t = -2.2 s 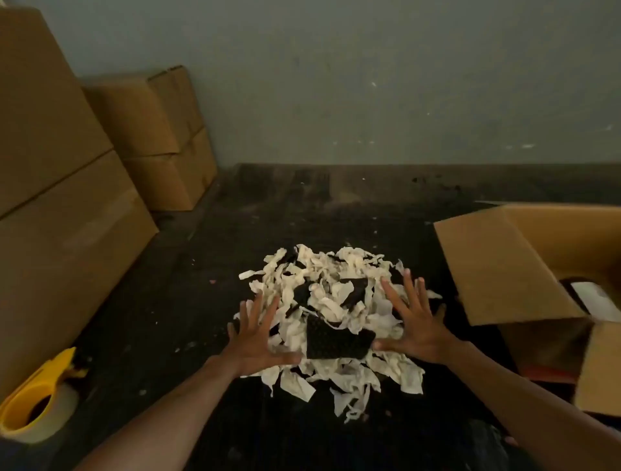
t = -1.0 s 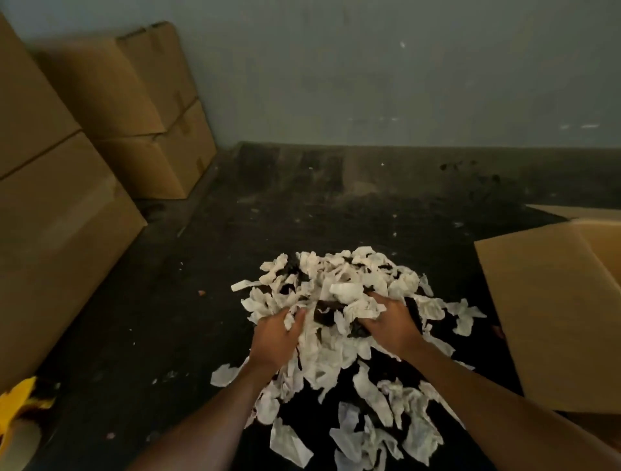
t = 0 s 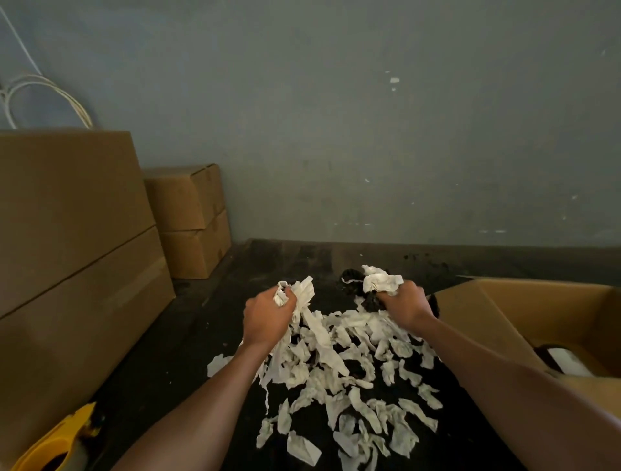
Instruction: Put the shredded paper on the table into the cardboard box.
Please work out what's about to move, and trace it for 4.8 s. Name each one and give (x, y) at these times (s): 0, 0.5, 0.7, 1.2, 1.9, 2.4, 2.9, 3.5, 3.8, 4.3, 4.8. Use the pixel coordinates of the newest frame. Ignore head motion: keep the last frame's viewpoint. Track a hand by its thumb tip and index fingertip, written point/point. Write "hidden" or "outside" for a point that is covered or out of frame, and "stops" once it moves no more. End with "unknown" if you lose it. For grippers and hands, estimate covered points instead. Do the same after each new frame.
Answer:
handful of shredded paper: (299, 303) (375, 282) (444, 275) (561, 293) (541, 349) (539, 353) hidden hidden hidden hidden hidden
handful of shredded paper with black scraps: (375, 285) (439, 281) (498, 277) (596, 303) (599, 342) (583, 338) hidden hidden hidden hidden hidden
left hand: (288, 288)/(287, 310) (363, 267)/(363, 289) (434, 260)/(433, 282) (560, 275)/(554, 293) (564, 351)/(541, 352) (556, 347)/(535, 339) (577, 393)/(557, 398) (531, 371)/(514, 357) (533, 350)/(524, 348) (555, 380)/(542, 384) (563, 357)/(551, 364)
right hand: (377, 292)/(387, 303) (450, 287)/(454, 294) (499, 275)/(522, 288) (597, 302)/(596, 312) (589, 351)/(583, 350) (593, 361)/(568, 347) outside (558, 370)/(528, 347) (579, 334)/(557, 332) outside/(611, 369) (617, 347)/(602, 352)

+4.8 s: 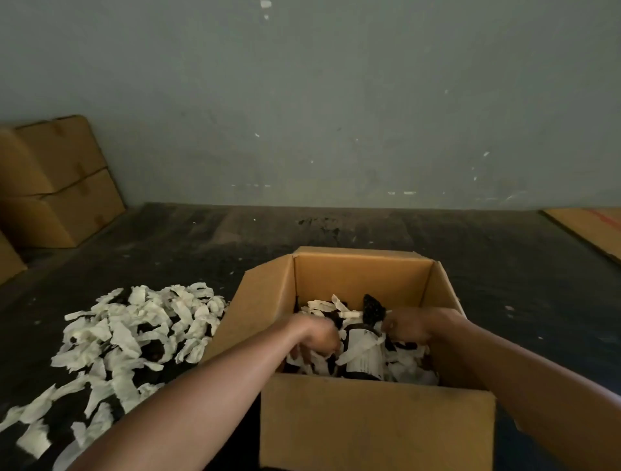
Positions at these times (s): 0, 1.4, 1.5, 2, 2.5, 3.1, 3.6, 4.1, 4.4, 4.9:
handful of shredded paper: hidden hidden hidden hidden hidden hidden (98, 348) (92, 324) (66, 307) outside
handful of shredded paper: hidden hidden hidden hidden hidden hidden (149, 342) (140, 327) (138, 298) (130, 285)
pile of white shredded paper: (131, 348) (131, 348) (131, 348) (122, 341) (131, 344) (110, 338) (107, 373) stops
left hand: (330, 343)/(328, 348) outside/(1, 465) outside/(14, 447) (45, 402)/(63, 361) (76, 346)/(72, 329) (91, 370)/(113, 305) (96, 370)/(103, 347) (79, 334)/(91, 321) (52, 318)/(62, 305) outside
right hand: (390, 333)/(385, 336) outside/(158, 426) outside/(155, 406) (119, 346)/(142, 321) (186, 320)/(211, 313) (116, 343)/(129, 301) (137, 390)/(138, 350) (129, 339)/(140, 338) (128, 304)/(139, 306) (120, 292)/(136, 291)

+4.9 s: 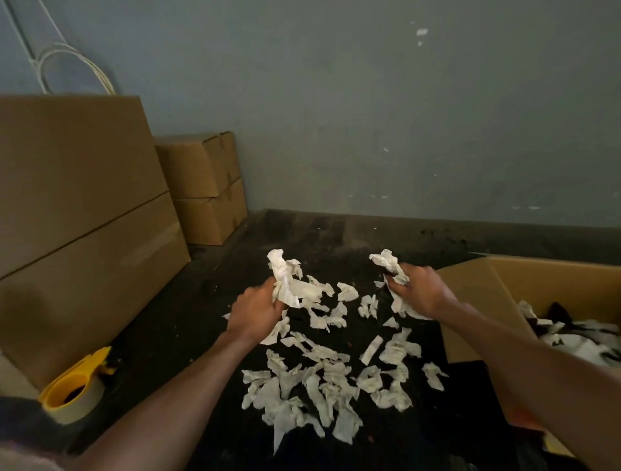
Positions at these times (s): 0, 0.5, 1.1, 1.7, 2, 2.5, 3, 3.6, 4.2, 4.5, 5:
handful of shredded paper: (287, 282) (357, 290) (534, 261) (578, 330) (581, 349) hidden hidden hidden hidden hidden hidden
handful of shredded paper: (392, 272) (494, 297) outside (606, 302) (593, 321) hidden hidden hidden hidden hidden hidden
left hand: (280, 295)/(279, 277) (353, 301)/(350, 289) (536, 268)/(525, 258) (587, 330)/(546, 298) (579, 352)/(549, 323) (573, 372)/(543, 373) (591, 391)/(565, 395) (565, 329)/(541, 328) (563, 364)/(546, 369) (563, 335)/(552, 340) (517, 301)/(500, 280)
right hand: (387, 277)/(392, 278) (488, 300)/(502, 310) outside (605, 308)/(594, 287) (597, 338)/(574, 311) outside/(615, 350) outside (590, 354)/(566, 342) outside outside (559, 314)/(546, 285)

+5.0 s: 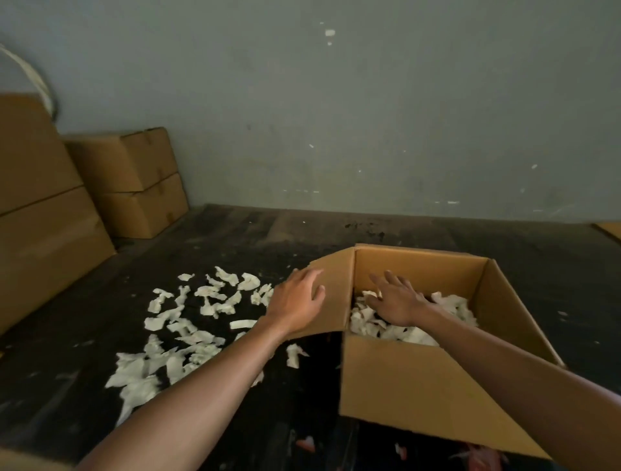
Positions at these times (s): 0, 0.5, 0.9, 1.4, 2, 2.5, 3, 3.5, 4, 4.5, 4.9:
pile of white shredded paper: (189, 335) (189, 335) (189, 335) (202, 317) (202, 317) (198, 324) (203, 330) (200, 335) (182, 323) (174, 337) (184, 348)
left hand: (323, 283)/(321, 265) (174, 437)/(158, 397) (162, 458)/(112, 412) (180, 371)/(167, 337) (150, 336)/(149, 319) (156, 301)/(149, 289) (187, 284)/(186, 275) (189, 266)/(187, 263) (186, 249)/(197, 261) (153, 366)/(174, 310) (170, 352)/(174, 333)
right hand: (365, 295)/(370, 271) (226, 438)/(232, 390) (237, 436)/(273, 388) (188, 363)/(206, 332) (271, 322)/(291, 311) (255, 291)/(269, 288) (250, 286)/(259, 284) (250, 260)/(258, 259) (206, 258)/(197, 265) (168, 351)/(183, 304) (183, 355)/(190, 333)

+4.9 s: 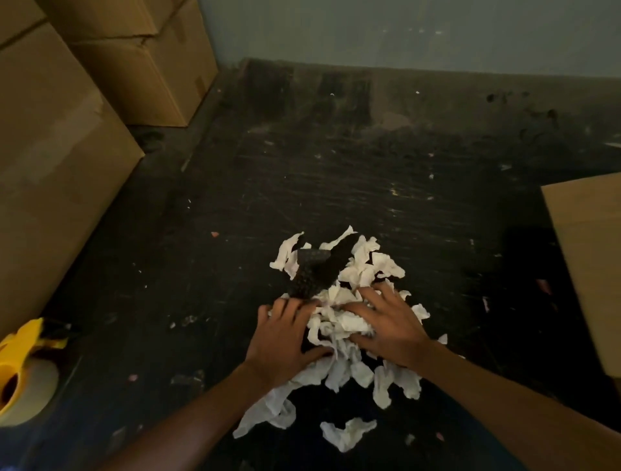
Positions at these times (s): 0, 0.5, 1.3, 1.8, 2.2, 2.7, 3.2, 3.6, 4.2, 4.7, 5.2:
handful of shredded paper with black scrap: (306, 325) (303, 310) (269, 263) (494, 259) outside outside outside outside hidden hidden hidden
handful of shredded paper: (357, 311) (373, 281) (529, 237) outside outside outside outside outside hidden hidden hidden
pile of white shredded paper: (338, 325) (345, 344) (350, 321) stops
left hand: (332, 342)/(313, 303) (307, 291)/(295, 306) (278, 219)/(274, 259) (563, 190)/(498, 251) outside outside outside outside outside outside outside
right hand: (349, 341)/(342, 304) (367, 293)/(376, 303) (522, 232)/(532, 263) outside outside outside outside outside outside outside outside

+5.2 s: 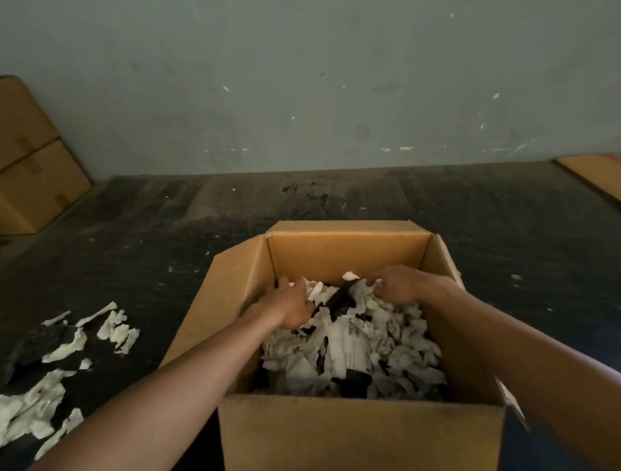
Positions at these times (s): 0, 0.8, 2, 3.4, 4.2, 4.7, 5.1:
small wad of shredded paper: hidden hidden hidden (10, 411) (64, 394) (39, 386) (56, 372)
black mesh scrap with shredded paper: hidden hidden hidden (4, 349) (13, 347) (8, 324) (53, 392)
pile of white shredded paper: (60, 374) (60, 374) (60, 374) (51, 384) hidden hidden hidden
left hand: (312, 302)/(305, 288) (315, 387)/(307, 389) (154, 330)/(152, 287) (19, 459)/outside (64, 417)/(74, 409) (39, 390)/(42, 386) (56, 377)/(64, 364)
right hand: (371, 292)/(362, 284) (394, 387)/(376, 374) (206, 334)/(225, 287) (45, 364)/(84, 320) (38, 358)/(39, 343) (63, 310)/(53, 321) (72, 402)/(82, 386)

